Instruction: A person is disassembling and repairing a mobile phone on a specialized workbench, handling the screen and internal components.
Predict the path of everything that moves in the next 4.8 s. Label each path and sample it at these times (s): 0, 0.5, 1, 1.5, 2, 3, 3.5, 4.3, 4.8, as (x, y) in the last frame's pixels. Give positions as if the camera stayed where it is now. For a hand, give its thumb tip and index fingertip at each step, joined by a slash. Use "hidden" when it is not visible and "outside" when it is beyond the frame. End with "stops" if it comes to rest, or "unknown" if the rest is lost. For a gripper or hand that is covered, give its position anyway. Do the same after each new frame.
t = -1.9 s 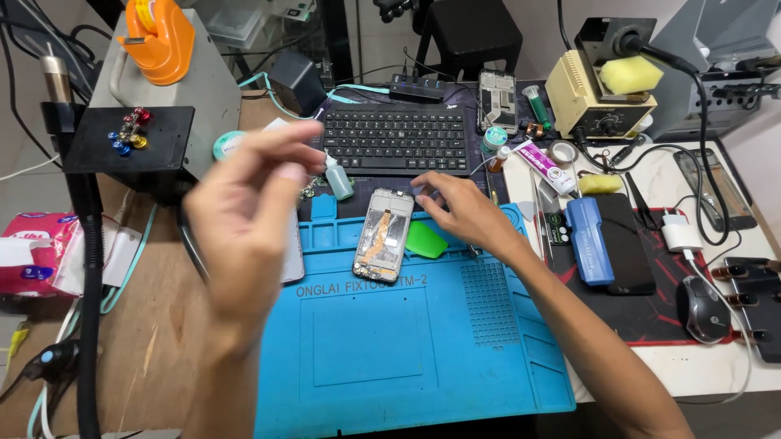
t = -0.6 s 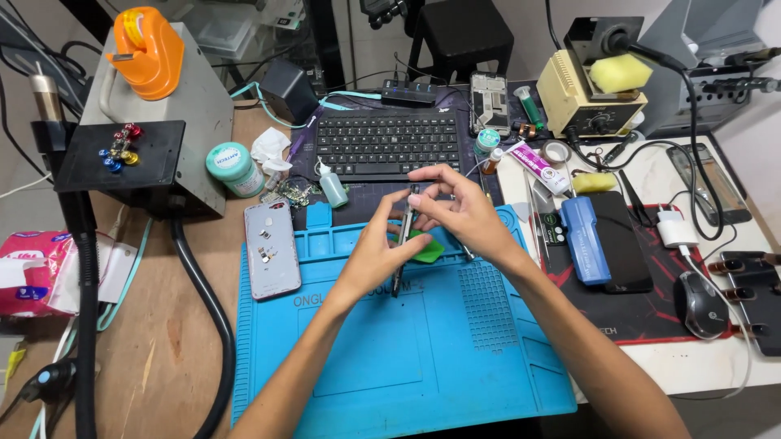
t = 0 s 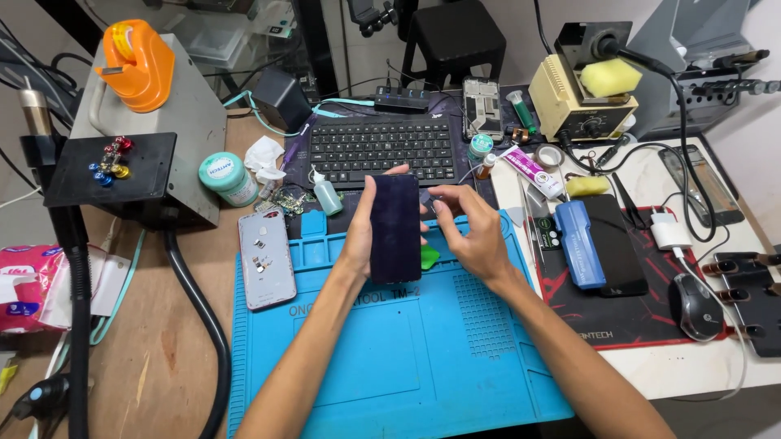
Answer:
smartphone with black screen and exposed back: (395, 228) (391, 239) (364, 223) (377, 228) (455, 230) (373, 233) (354, 226) (349, 224) (355, 227)
thin black pry card with printed circles: (545, 232) (545, 232) (545, 232) (545, 232) (546, 213) (546, 175) (487, 181) (422, 251) (500, 187)
green plastic pry pick: (428, 256) (428, 256) (428, 256) (428, 256) (428, 256) (428, 256) (428, 256) (406, 245) (474, 196)
left hand: (371, 176)/(409, 170) (352, 187)/(407, 176) (317, 179)/(370, 159) (336, 181)/(386, 165) (428, 173)/(479, 174) (335, 184)/(385, 171) (307, 182)/(359, 163) (302, 181)/(352, 161) (304, 183)/(360, 163)
right hand: (438, 202)/(429, 190) (432, 219)/(426, 204) (467, 191)/(457, 177) (444, 209)/(443, 205) (537, 217)/(546, 211) (554, 179)/(561, 161) (480, 179)/(476, 175) (408, 272)/(414, 234) (473, 194)/(483, 186)

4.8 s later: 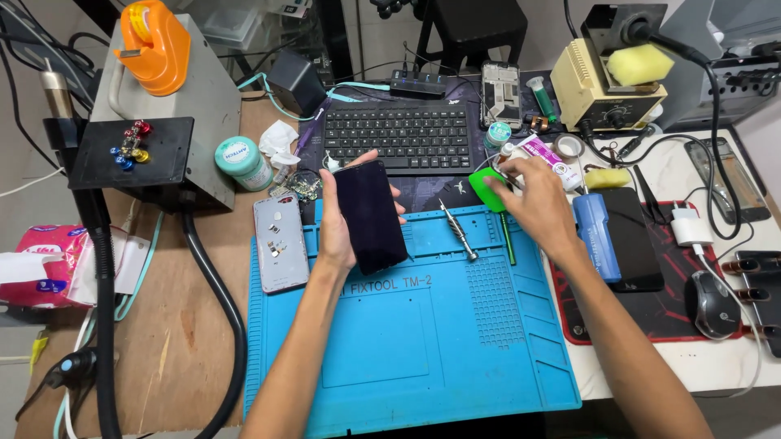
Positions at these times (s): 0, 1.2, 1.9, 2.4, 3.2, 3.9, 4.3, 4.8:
smartphone with black screen and exposed back: (370, 217) (398, 208) (390, 210) (393, 215) (394, 205) stops
thin black pry card with printed circles: (517, 179) (516, 186) (422, 299) (420, 293) (435, 256) (397, 283) (391, 268) (447, 234)
left hand: (320, 171)/(376, 152) (399, 183)/(410, 174) (388, 184)/(399, 172) (396, 190)/(407, 178) (397, 177)/(408, 164) stops
right hand: (489, 185)/(500, 177) (498, 178)/(482, 182) (434, 309)/(405, 283) (427, 304)/(412, 279) (439, 254)/(431, 244) (420, 268)/(404, 255) (417, 261)/(406, 246) (464, 253)/(459, 229)

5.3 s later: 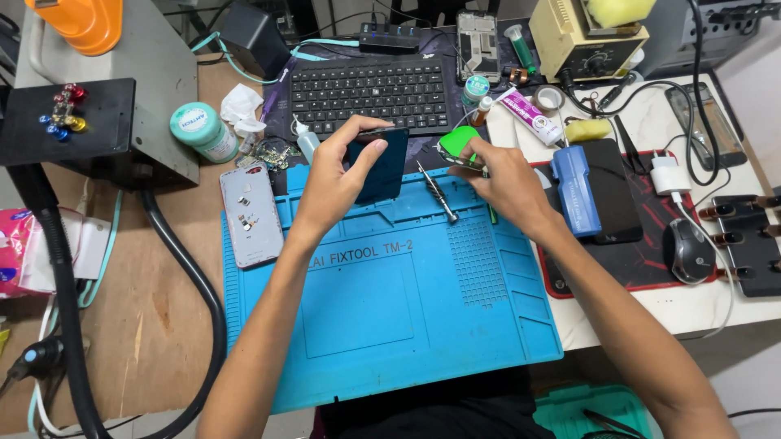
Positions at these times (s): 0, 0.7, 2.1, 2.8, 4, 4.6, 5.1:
smartphone with black screen and exposed back: (379, 166) (317, 175) (377, 166) (375, 171) stops
thin black pry card with printed circles: (464, 160) (359, 299) (455, 181) (466, 164) (470, 153) (495, 132) (485, 140)
left hand: (379, 138)/(392, 125) (306, 141)/(317, 125) (375, 135)/(384, 121) (375, 142)/(386, 128) (379, 133)/(381, 145) (391, 138)/(382, 155) (385, 137)/(392, 153)
right hand: (459, 183)/(460, 165) (367, 271)/(352, 275) (477, 188)/(463, 168) (460, 174)/(456, 165) (427, 159)/(426, 144) (436, 135)/(439, 120) (423, 132)/(429, 120)

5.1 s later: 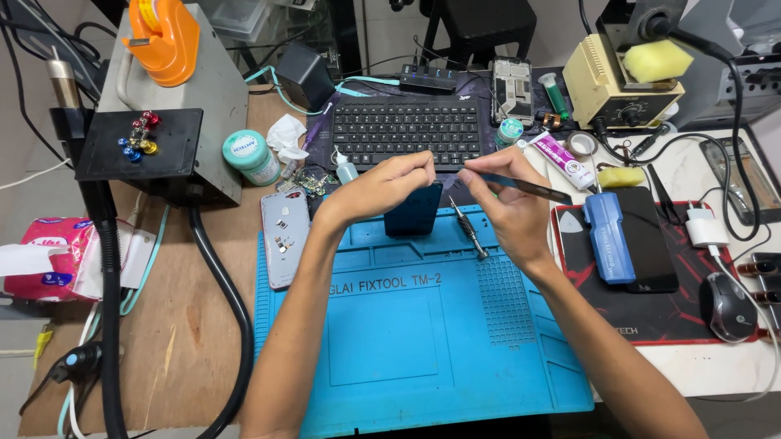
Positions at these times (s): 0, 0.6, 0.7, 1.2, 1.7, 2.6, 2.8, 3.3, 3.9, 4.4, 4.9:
smartphone with black screen and exposed back: (414, 209) (414, 205) (413, 205) (414, 206) (413, 217) (389, 237) stops
thin black pry card with printed circles: (522, 184) (502, 200) (502, 204) (501, 205) (495, 206) (463, 212) (462, 213) (461, 220) (459, 221) stops
left hand: (423, 174)/(429, 190) (414, 170)/(432, 181) (414, 169)/(431, 181) (434, 171)/(434, 177) (430, 174)/(444, 174) (383, 194)/(406, 194) stops
right hand: (461, 172)/(468, 161) (453, 180)/(459, 173) (451, 180)/(458, 174) (453, 181)/(459, 177) (446, 185)/(450, 177) (414, 201)/(419, 194) (412, 202)/(418, 195) (411, 199)/(413, 194) (412, 201)/(413, 198) (409, 206)/(408, 204) (411, 208)/(409, 207)

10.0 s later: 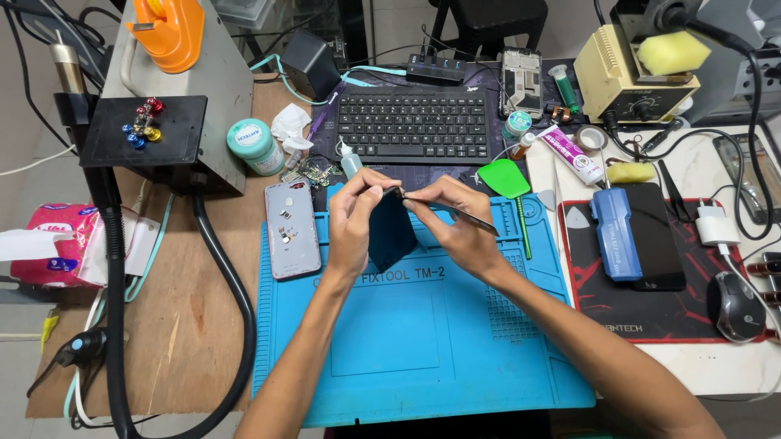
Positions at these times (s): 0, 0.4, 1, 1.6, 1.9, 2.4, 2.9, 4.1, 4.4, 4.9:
smartphone with black screen and exposed back: (390, 230) (392, 230) (393, 230) (392, 230) (393, 230) (393, 230) (395, 232) (393, 230) (390, 232) (397, 247)
thin black pry card with printed circles: (455, 212) (463, 204) (472, 204) (465, 213) (468, 212) (467, 215) (468, 215) (455, 213) (463, 212) (481, 211)
left hand: (378, 185)/(397, 190) (381, 185)/(401, 190) (380, 184)/(402, 186) (381, 182)/(403, 185) (382, 183)/(404, 184) (382, 184)/(404, 185) (386, 185)/(408, 188) (379, 185)/(399, 190) (381, 189)/(401, 194) (388, 199)/(407, 207)
right hand: (409, 201)/(408, 197) (413, 200)/(409, 198) (418, 199)/(420, 196) (416, 201)/(417, 194) (415, 200)/(417, 194) (416, 201)/(419, 195) (415, 199)/(417, 192) (410, 203)/(408, 199) (410, 206)/(408, 204) (420, 220)/(417, 221)

